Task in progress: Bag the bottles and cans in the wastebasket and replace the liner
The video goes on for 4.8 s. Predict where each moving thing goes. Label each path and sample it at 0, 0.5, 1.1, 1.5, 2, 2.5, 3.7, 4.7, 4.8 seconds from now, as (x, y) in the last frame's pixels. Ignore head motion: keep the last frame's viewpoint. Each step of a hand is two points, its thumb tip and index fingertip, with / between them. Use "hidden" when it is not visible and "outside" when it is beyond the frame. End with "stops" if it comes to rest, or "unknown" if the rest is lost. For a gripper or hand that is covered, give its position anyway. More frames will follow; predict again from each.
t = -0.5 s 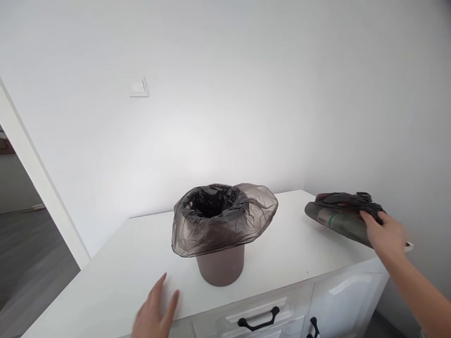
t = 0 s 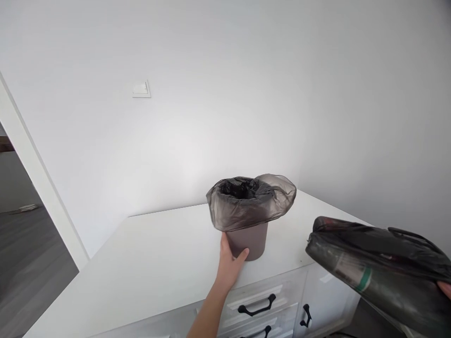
brown plastic wastebasket: (246, 231) (272, 231) stops
translucent black bin liner: (247, 199) (272, 202) stops
black plastic trash bag: hidden (277, 287) (183, 264) (190, 265) (195, 268) (187, 272) (175, 263) (183, 269) (184, 268)
orange soda can: hidden hidden hidden hidden hidden (198, 260) (182, 245) (164, 240) (130, 240)
left hand: (243, 247)/(225, 227) (245, 283)/(234, 252) (172, 271)/(175, 261) (165, 252)/(169, 247) (174, 273)/(172, 256) (159, 272)/(159, 259) (161, 292)/(159, 249) (167, 282)/(160, 260) (169, 283)/(161, 262)

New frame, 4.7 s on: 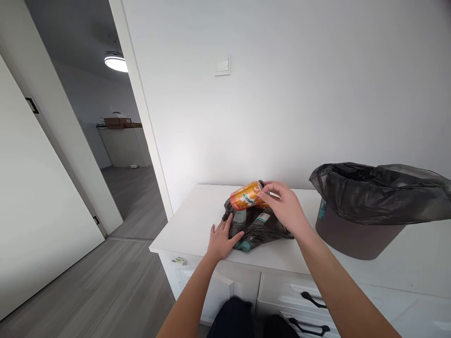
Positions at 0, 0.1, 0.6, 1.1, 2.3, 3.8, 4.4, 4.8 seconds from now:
black plastic trash bag: (255, 225) (258, 225) (267, 226) (269, 224) (258, 223) (265, 222) (259, 224) (260, 222)
orange soda can: (247, 196) (223, 189) (172, 222) (175, 218) stops
left hand: (241, 230)/(232, 213) (243, 232)/(233, 216) (240, 232)/(232, 219) (234, 235)/(234, 222) (244, 242)/(235, 220) (242, 242)/(236, 225) (246, 241)/(236, 220) (246, 240)/(236, 219)
right hand: (260, 192)/(260, 195) (236, 186)/(236, 186) (173, 215)/(171, 215) (201, 211)/(203, 216) (253, 216)/(257, 214) (178, 185)/(183, 175) (276, 225)/(268, 229) (289, 240)/(262, 234)

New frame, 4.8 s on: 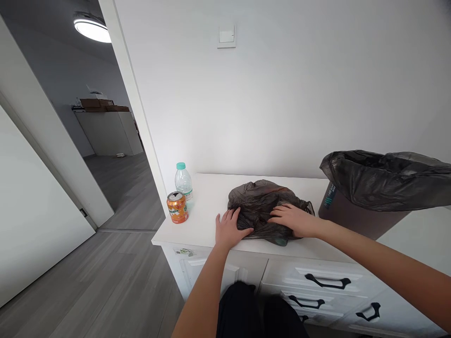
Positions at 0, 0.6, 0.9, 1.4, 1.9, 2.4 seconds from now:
black plastic trash bag: (266, 210) (272, 216) (271, 219) (271, 220) (272, 223) (274, 216)
clear bottle with teal cap: hidden (285, 222) (286, 222) (290, 218) (251, 179) (194, 181)
left hand: (254, 229)/(241, 208) (254, 228)/(241, 209) (254, 228)/(241, 211) (255, 230)/(242, 213) (253, 227)/(242, 214) (244, 229)/(242, 219)
right hand: (296, 227)/(268, 222) (292, 252)/(289, 259) (293, 242)/(279, 242) (293, 223)/(289, 224) (265, 162)/(269, 150) (189, 166)/(190, 161)

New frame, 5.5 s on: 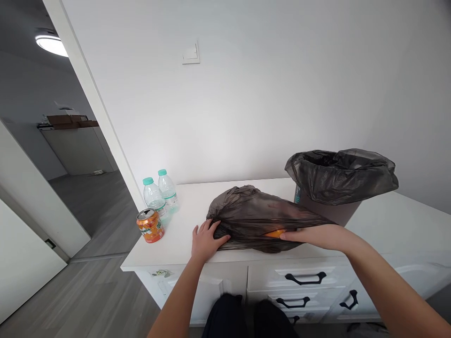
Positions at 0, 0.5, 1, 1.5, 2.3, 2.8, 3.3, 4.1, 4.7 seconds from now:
black plastic trash bag: (259, 220) (258, 239) (257, 230) (250, 224) (257, 236) (239, 221) (245, 155) (234, 171) (247, 223)
orange soda can: (275, 232) (267, 211) (188, 189) (179, 196) stops
left hand: (228, 235)/(220, 223) (229, 236)/(220, 223) (227, 239)/(218, 226) (225, 242)/(221, 227) (221, 236)/(221, 224) (195, 200)/(197, 198) (168, 145)/(163, 149) (155, 213)/(180, 195) (200, 226)/(208, 219)
right hand: (279, 228)/(268, 206) (291, 218)/(280, 186) (189, 187)/(193, 175) (178, 193)/(176, 190) unknown

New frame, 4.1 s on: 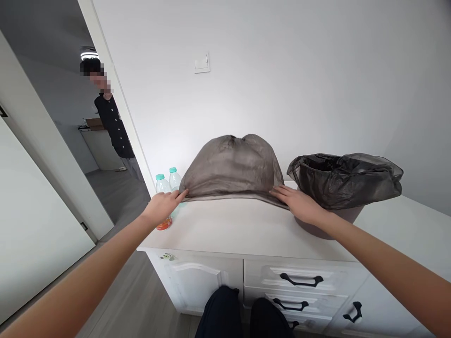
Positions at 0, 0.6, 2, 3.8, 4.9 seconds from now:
black plastic trash bag: (233, 171) (241, 219) (251, 231) (212, 217) (214, 226)
left hand: (163, 204)/(186, 191) (199, 217)/(207, 213) (237, 210)/(237, 205) (189, 212)/(187, 208) (205, 208)/(207, 204)
right hand: (292, 198)/(270, 192) (287, 227)/(275, 216) (235, 205)/(234, 199) (245, 205)/(240, 196) (225, 207)/(226, 202)

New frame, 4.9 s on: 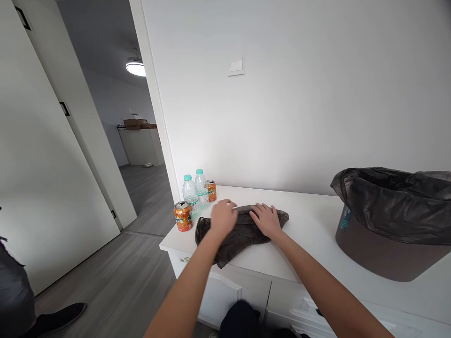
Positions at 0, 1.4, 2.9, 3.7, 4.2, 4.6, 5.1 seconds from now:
black plastic trash bag: (240, 232) (258, 228) (239, 247) (262, 241) (268, 246) (261, 240) (255, 235)
left hand: (231, 211)/(233, 207) (233, 223)/(229, 213) (245, 242)/(246, 230) (298, 294)/(300, 260) (253, 264)/(264, 265) (239, 230)/(240, 231) (261, 234)/(263, 224)
right hand: (252, 213)/(252, 208) (298, 199)/(300, 198) unknown

